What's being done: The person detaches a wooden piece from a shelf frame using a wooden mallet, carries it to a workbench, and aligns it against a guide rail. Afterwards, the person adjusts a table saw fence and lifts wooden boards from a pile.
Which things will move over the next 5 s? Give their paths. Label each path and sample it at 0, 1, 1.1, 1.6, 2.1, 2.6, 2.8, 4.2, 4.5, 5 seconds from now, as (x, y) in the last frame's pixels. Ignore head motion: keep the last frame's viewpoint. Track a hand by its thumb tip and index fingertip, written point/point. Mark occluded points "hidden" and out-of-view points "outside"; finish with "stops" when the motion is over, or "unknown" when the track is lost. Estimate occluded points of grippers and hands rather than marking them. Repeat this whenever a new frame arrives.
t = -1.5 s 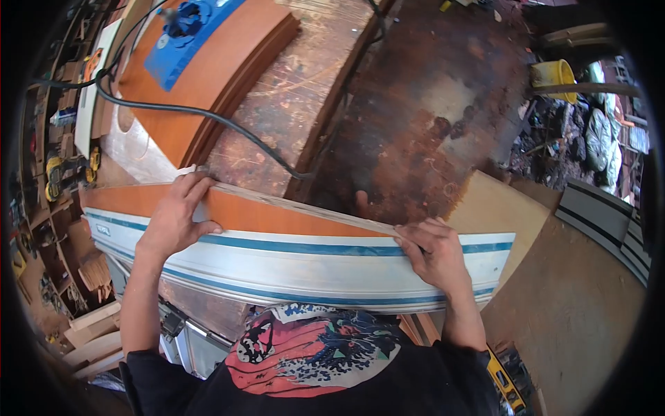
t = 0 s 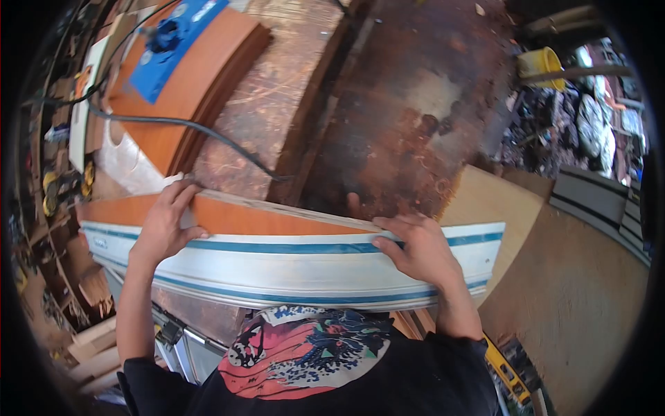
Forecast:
tapered wooden piece: (265, 217) (247, 219) (248, 218) (245, 227) (261, 229) stops
left hand: (203, 237)/(195, 189) (205, 242)/(187, 187) (204, 240)/(184, 188) (204, 243)/(187, 195) (208, 246)/(187, 195) (209, 246)/(189, 196) (206, 244)/(188, 198) (205, 244)/(190, 197) (206, 244)/(190, 197) (209, 251)/(190, 197)
right hand: (378, 243)/(379, 222) (371, 246)/(372, 226) (370, 248)/(373, 224) (368, 260)/(370, 237) (377, 247)/(376, 237) stops

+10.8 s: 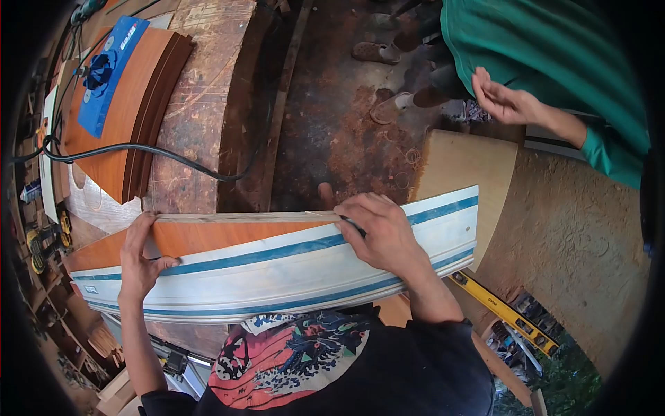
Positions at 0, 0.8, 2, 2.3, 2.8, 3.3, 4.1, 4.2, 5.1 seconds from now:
tapered wooden piece: (229, 232) (192, 238) (188, 231) (185, 233) (181, 236) (190, 231) stops
left hand: (180, 266)/(153, 214) (172, 261)/(147, 219) (164, 244)/(153, 214) (164, 247)/(152, 217) (159, 246)/(137, 214) (164, 249)/(157, 240) (164, 246)/(157, 237) stops
right hand: (342, 224)/(341, 210) (265, 254)/(260, 228) (224, 228)/(229, 213) (221, 235)/(222, 220) (223, 237)/(224, 220) (228, 236)/(226, 218) stops

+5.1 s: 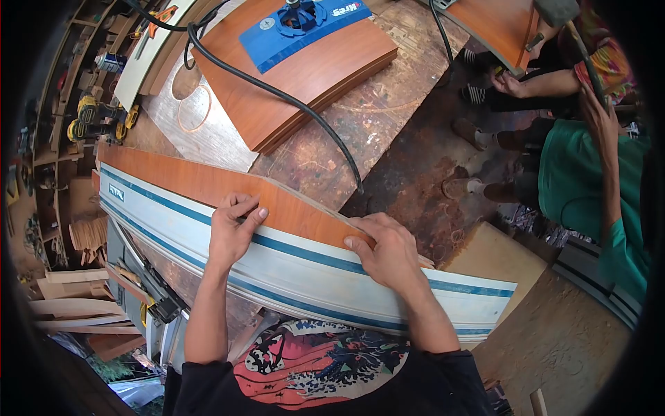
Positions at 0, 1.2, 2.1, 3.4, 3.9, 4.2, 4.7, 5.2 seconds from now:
tapered wooden piece: (310, 216) (308, 218) (302, 223) (283, 230) (345, 228) (338, 227) (306, 226) (302, 229)
left hand: (266, 212)/(258, 199) (265, 212)/(258, 200) (263, 212)/(256, 202) (265, 206)/(261, 198) (286, 203)/(280, 195) (280, 204)/(274, 195) (272, 205)/(266, 197) (270, 206)/(262, 197)

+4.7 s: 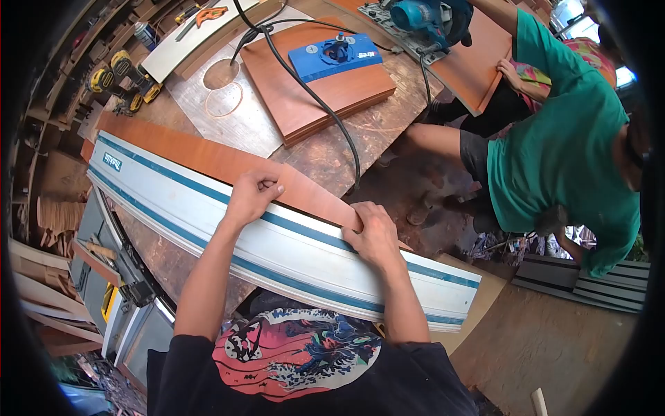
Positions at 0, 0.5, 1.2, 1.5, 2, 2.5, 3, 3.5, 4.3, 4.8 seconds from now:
tapered wooden piece: (317, 199) (314, 201) (307, 199) (305, 198) (305, 199) (293, 204) (298, 210) (297, 271) hidden hidden
left hand: (282, 188)/(275, 182) (280, 188)/(272, 182) (279, 189)/(273, 182) (276, 188)/(273, 182) (275, 190)/(273, 183) (275, 192)/(275, 183) (235, 295)/(227, 283) (266, 367)/(250, 360) unknown
right hand: (349, 228)/(354, 208) (348, 228)/(353, 208) (345, 230)/(351, 209) (347, 229)/(351, 209) (346, 230)/(351, 208) (340, 233)/(346, 212) (343, 233)/(352, 211) (293, 329)/(289, 326) (210, 411)/(209, 408) (154, 389)/(151, 384)

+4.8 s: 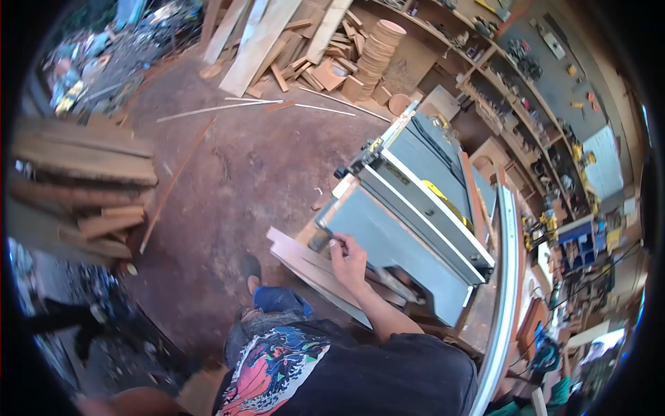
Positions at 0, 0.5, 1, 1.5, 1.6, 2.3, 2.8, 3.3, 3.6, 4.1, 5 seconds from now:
wooden strip and hammer: (474, 196) (474, 196) (474, 196) (474, 196) (474, 196) (475, 195) (473, 198) (485, 150) (467, 114) (431, 177) hidden
silver locking pliers: hidden hidden hidden hidden hidden (485, 196) (485, 196) (485, 196) (485, 196) (485, 196) (483, 218)
right hand: (333, 243)/(336, 236) (325, 170)/(332, 178) (346, 169)/(342, 175) (343, 169)/(339, 172) (342, 169)/(338, 172) (360, 143)/(363, 151) (367, 134)/(367, 147) (340, 134)/(343, 148) (314, 143)/(315, 156) (336, 121)/(331, 133) (311, 158)/(306, 158)

